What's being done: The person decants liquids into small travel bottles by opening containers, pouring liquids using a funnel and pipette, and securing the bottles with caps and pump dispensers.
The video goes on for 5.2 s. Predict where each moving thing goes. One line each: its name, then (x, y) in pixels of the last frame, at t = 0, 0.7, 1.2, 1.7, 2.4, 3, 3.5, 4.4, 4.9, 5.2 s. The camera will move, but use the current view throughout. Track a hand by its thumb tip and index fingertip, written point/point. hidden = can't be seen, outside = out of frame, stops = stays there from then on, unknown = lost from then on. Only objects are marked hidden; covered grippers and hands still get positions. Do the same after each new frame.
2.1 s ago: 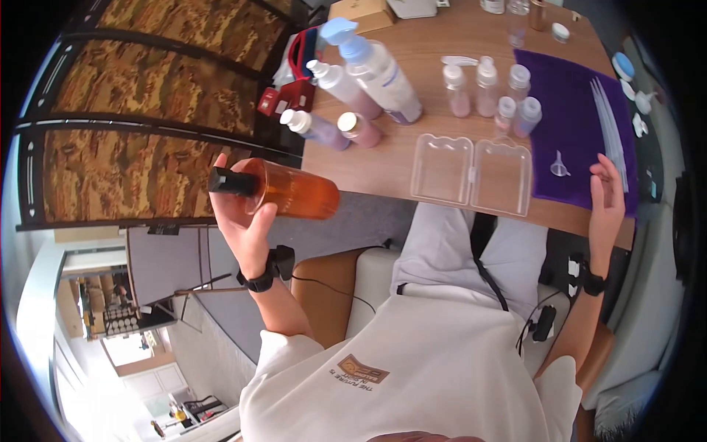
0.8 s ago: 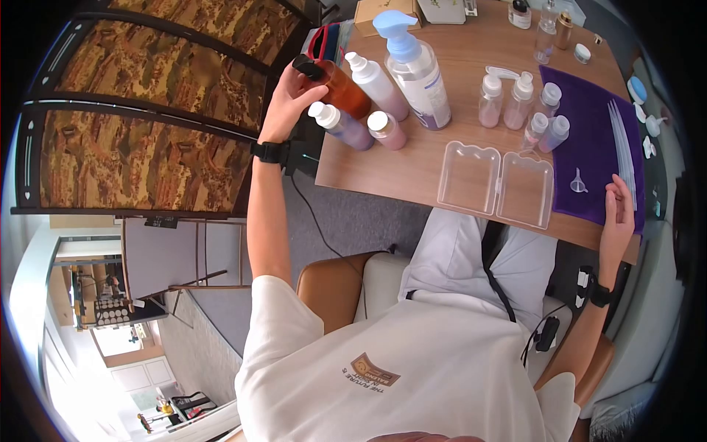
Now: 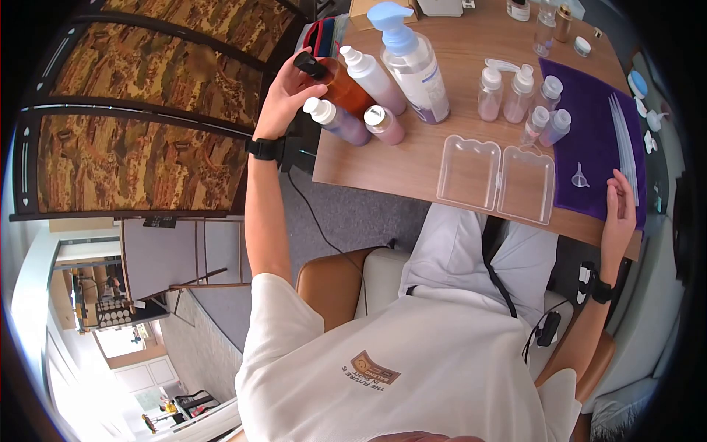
left hand: (323, 88)/(311, 50) (301, 83)/(297, 55) (289, 154)/(295, 176) (417, 154)/(403, 182) (416, 148)/(404, 179) (418, 154)/(406, 181) (420, 160)/(405, 186) (425, 166)/(403, 185) (427, 167)/(405, 186) (417, 168)/(400, 189)
right hand: (612, 188)/(614, 171) (610, 188)/(612, 171) (610, 188)/(612, 173) (609, 192)/(613, 178) (605, 197)/(607, 186) (600, 195)/(601, 184) (591, 195)/(596, 179) (599, 186)/(600, 174) (599, 186)/(601, 175) (591, 190)/(596, 174)

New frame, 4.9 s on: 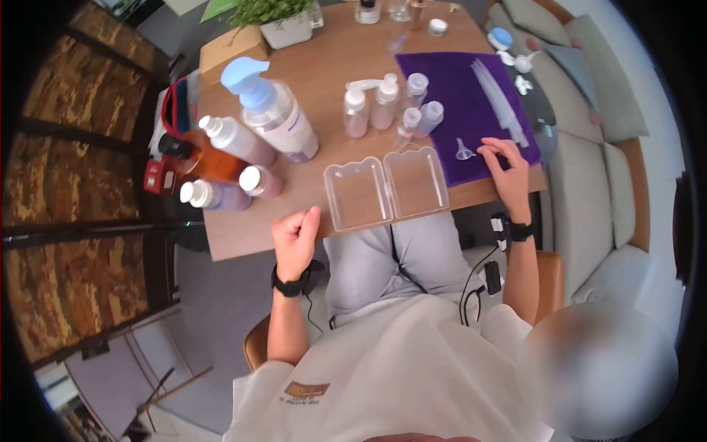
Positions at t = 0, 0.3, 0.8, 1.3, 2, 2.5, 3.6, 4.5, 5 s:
frosted white bottle: (241, 141) (241, 141) (241, 141) (241, 141) (241, 141) (241, 141) (240, 141) (224, 125) (205, 191)
white spray pump with dip tube: (210, 125) (210, 125) (210, 125) (210, 125) (210, 125) (210, 125) (209, 121) (175, 104) (103, 207)
left hand: (317, 208)/(303, 234) (307, 212)/(299, 238) (298, 207)/(294, 236) (306, 204)/(299, 232) (308, 206)/(297, 233) (309, 206)/(301, 233) (229, 144)/(197, 102) (209, 124)/(191, 115) (176, 219)/(140, 175)
right hand: (486, 150)/(484, 140) (479, 157)/(479, 142) (476, 161)/(477, 149) (478, 156)/(478, 148) (442, 100)/(444, 87) (395, 82)/(388, 57) (477, 109)/(475, 99) (497, 126)/(496, 115) (471, 95)/(460, 72)

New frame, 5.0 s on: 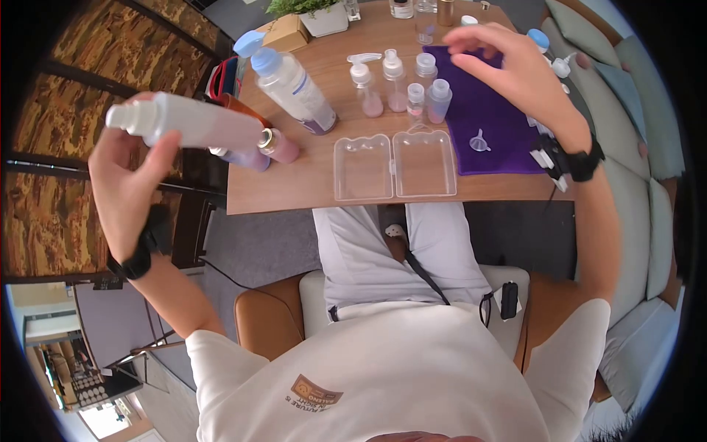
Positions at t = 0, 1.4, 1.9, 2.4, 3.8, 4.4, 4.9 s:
frosted white bottle: (204, 124) (348, 149) (353, 144) (346, 147) (348, 147) (349, 146) (354, 148)
white spray pump with dip tube: (128, 116) (336, 123) (320, 130) (321, 129) (328, 67) (553, 31) (537, 131)
left hand: (172, 133)/(160, 103) (364, 166)/(343, 129) (358, 167)/(341, 130) (361, 165)/(343, 133) (363, 166)/(344, 133) (365, 165)/(346, 134) (354, 180)/(333, 136)
right hand: (463, 61)/(450, 40) (338, 155)/(351, 114) (338, 149)/(319, 122) (337, 137)/(322, 116) (344, 84)/(325, 60) (543, 40)/(531, 20) (534, 126)/(539, 123)

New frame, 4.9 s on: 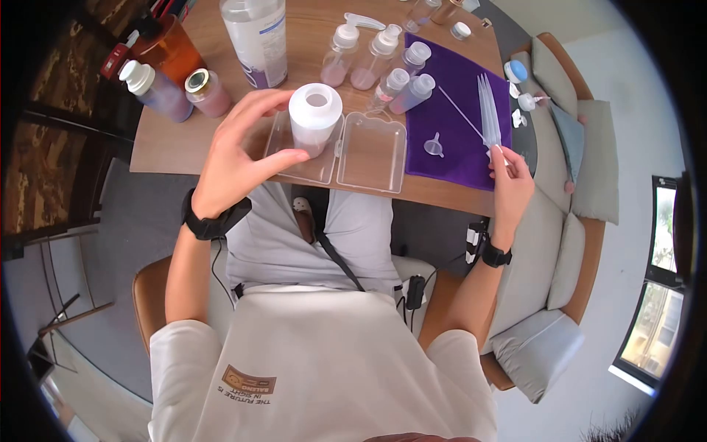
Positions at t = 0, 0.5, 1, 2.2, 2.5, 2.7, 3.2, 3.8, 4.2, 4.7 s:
white spray pump with dip tube: (496, 155) (472, 158) hidden hidden hidden hidden hidden (484, 160) stops
small clear funnel: (433, 146) (433, 146) (433, 146) (442, 141) (457, 121) (443, 108) (334, 101) (463, 123) (452, 143) (452, 143)
left hand: (302, 158)/(292, 99) (275, 182)/(273, 165) (281, 181)/(279, 172) (266, 151)/(265, 133) (264, 150)/(263, 134) (266, 149)/(267, 134) (259, 151)/(264, 136) (264, 152)/(265, 135) (264, 150)/(265, 136) (262, 147)/(266, 134)
right hand: (495, 149)/(498, 148) (464, 151)/(477, 147) (442, 157)/(448, 156) (455, 151)/(457, 151) (472, 134)/(466, 135) (460, 118)/(450, 124) (360, 96)/(356, 109) (480, 132)/(485, 130) (469, 138)/(475, 133) (390, 57)/(398, 36)

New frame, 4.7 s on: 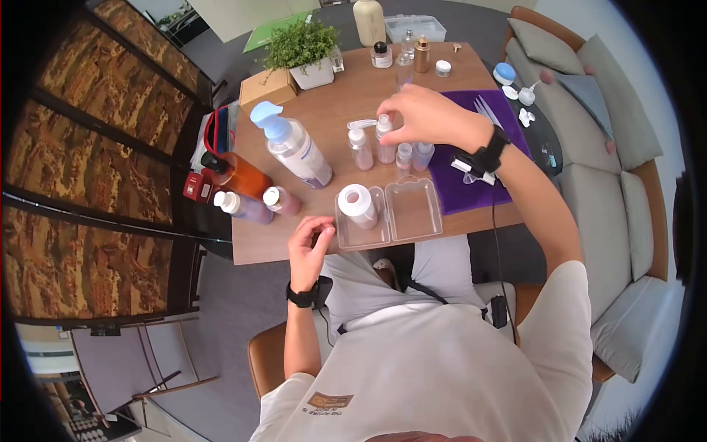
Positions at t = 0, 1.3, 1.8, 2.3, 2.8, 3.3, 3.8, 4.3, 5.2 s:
clear travel spray bottle: (386, 146) (305, 209) (318, 228) (318, 218) (321, 206) (315, 207) (312, 209) (300, 206) (309, 193)
clear spray pump with dip tube: (383, 123) (293, 167) (315, 208) (324, 213) (358, 173) (518, 109) (494, 170) stops
left hand: (331, 230)/(331, 220) (320, 214)/(295, 192) (334, 235)/(309, 211) (336, 230)/(312, 206) (338, 222)/(320, 196) (328, 222)/(311, 199) (328, 228)/(309, 201) (318, 224)/(302, 194) (312, 208)/(313, 177)
right hand: (389, 139)/(390, 117) (318, 209)/(330, 163) (336, 232)/(333, 200) (318, 233)/(332, 201) (398, 189)/(362, 161) (512, 122)/(503, 98) (485, 170)/(489, 156) (476, 193)/(474, 188) (476, 196)/(473, 191)

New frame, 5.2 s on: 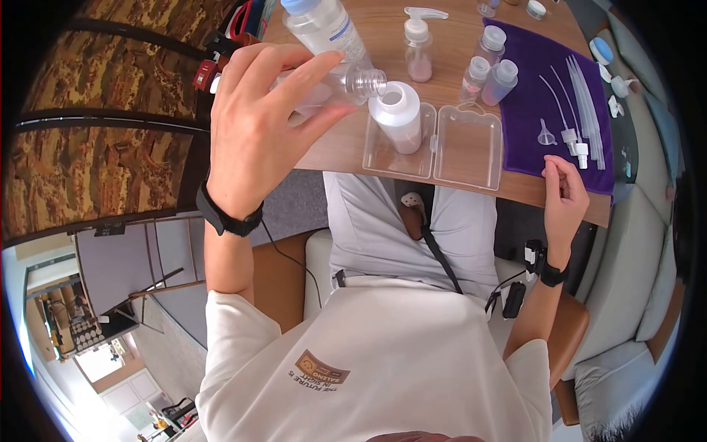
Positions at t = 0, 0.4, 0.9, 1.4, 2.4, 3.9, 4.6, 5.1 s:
clear travel spray bottle: (334, 87) (332, 85) (332, 83) (333, 80) (340, 75) (334, 54) (307, 89) (380, 201)
left hand: (330, 105)/(335, 57) (329, 102)/(340, 56) (324, 100)/(344, 56) (322, 98)/(346, 55) (320, 94)/(355, 51) (336, 77)/(376, 52) (324, 108)/(303, 61) (396, 219)/(388, 175)

